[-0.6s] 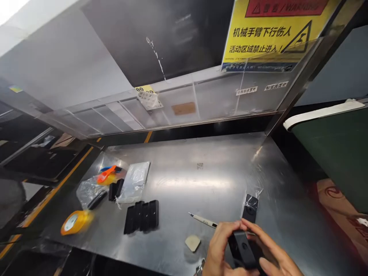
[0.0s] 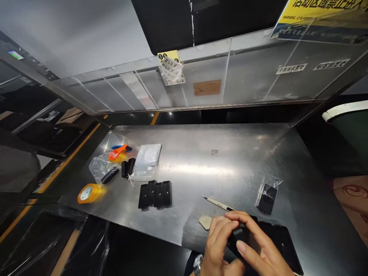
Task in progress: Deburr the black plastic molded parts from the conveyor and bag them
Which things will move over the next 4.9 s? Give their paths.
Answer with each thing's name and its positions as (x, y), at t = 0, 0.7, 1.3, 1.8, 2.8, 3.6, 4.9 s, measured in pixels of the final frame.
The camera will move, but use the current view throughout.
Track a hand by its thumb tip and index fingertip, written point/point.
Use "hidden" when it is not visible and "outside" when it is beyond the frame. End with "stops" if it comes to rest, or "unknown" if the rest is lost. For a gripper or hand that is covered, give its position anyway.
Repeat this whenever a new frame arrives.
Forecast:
black plastic molded shell: (239, 242) (224, 251) (216, 251) (210, 248) (190, 256) (188, 263) outside
left hand: (248, 255)/(239, 224) outside/(222, 226) (210, 237)/(211, 221) (198, 223)/(224, 253) unknown
right hand: (238, 241)/(228, 217) (234, 236)/(220, 221) (226, 225)/(218, 217) (221, 219)/(213, 217) (201, 236)/(192, 220) (198, 238)/(192, 233) (197, 251)/(195, 254)

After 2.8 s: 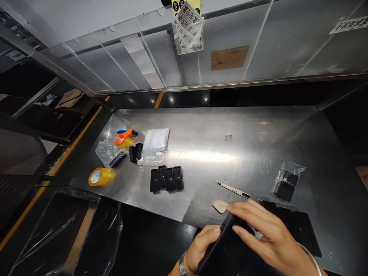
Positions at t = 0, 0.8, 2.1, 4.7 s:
black plastic molded shell: (229, 249) (225, 255) (232, 274) (236, 237)
right hand: (236, 227)/(226, 211) (235, 230)/(226, 224) (234, 243)/(231, 245) unknown

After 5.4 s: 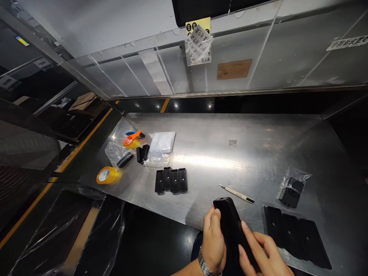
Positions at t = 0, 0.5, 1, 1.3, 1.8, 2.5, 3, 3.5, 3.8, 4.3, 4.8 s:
black plastic molded shell: (232, 232) (232, 229) (236, 228) (239, 229) (240, 232) (241, 234) (239, 233) (240, 233) (240, 233) (237, 234) (237, 239)
left hand: (218, 209)/(222, 206) (221, 207)/(227, 204) (234, 236)/(227, 203) (237, 236)/(235, 211) (230, 234)/(236, 214) (230, 233)/(235, 211) (238, 246)/(232, 207) (229, 239)/(234, 209) (229, 239)/(234, 210) (231, 229)/(232, 208) (231, 233)/(231, 214)

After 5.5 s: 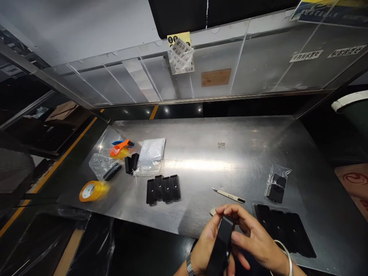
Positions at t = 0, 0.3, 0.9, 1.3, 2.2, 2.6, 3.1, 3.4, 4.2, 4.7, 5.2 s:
black plastic molded shell: (221, 245) (224, 234) (228, 220) (231, 227) (239, 246) (241, 248) (243, 251) (241, 248) (233, 247) (231, 240) (221, 234)
left hand: (233, 228)/(236, 215) (206, 213)/(233, 225) (232, 227)/(217, 204) (219, 227)/(223, 217) (224, 257)/(233, 244) (228, 261)/(236, 255) (234, 274)/(238, 260) (236, 274)/(240, 253) (219, 211)/(241, 222) (228, 271)/(226, 206) (211, 237)/(214, 211)
right hand: (234, 232)/(224, 216) (233, 230)/(232, 219) (230, 220)/(230, 210) (238, 222)/(234, 213) (261, 270)/(245, 235) (263, 268)/(251, 242) (255, 266)/(248, 238) (255, 252)/(255, 236) (231, 218)/(231, 222) (222, 205)/(223, 212) (211, 213)/(215, 220)

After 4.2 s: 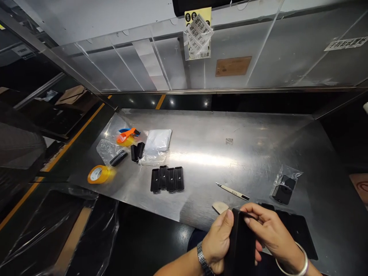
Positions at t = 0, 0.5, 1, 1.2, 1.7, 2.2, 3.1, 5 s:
black plastic molded shell: (241, 244) (240, 237) (228, 229) (228, 236) (215, 236) (205, 239) (222, 251) (188, 180)
left hand: (228, 207)/(250, 220) (238, 268)/(235, 203) (220, 232)/(221, 206) (231, 267)/(208, 202) outside/(199, 201) outside/(194, 207) outside/(230, 228) (161, 181)/(167, 174)
right hand: (241, 215)/(239, 219) (231, 202)/(231, 208) (217, 208)/(221, 215) (213, 205)/(212, 210) (212, 206)/(205, 201) (201, 226)/(198, 206) (226, 221)/(218, 210) (161, 170)/(161, 170)

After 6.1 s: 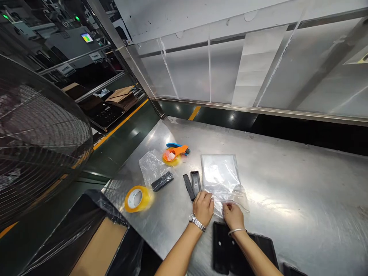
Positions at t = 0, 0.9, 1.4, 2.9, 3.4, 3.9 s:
small clear plastic bag: (220, 193) (223, 204) (223, 208) outside outside outside
left hand: (211, 199)/(214, 196) (215, 207)/(216, 205) (224, 214)/(223, 219) outside outside outside

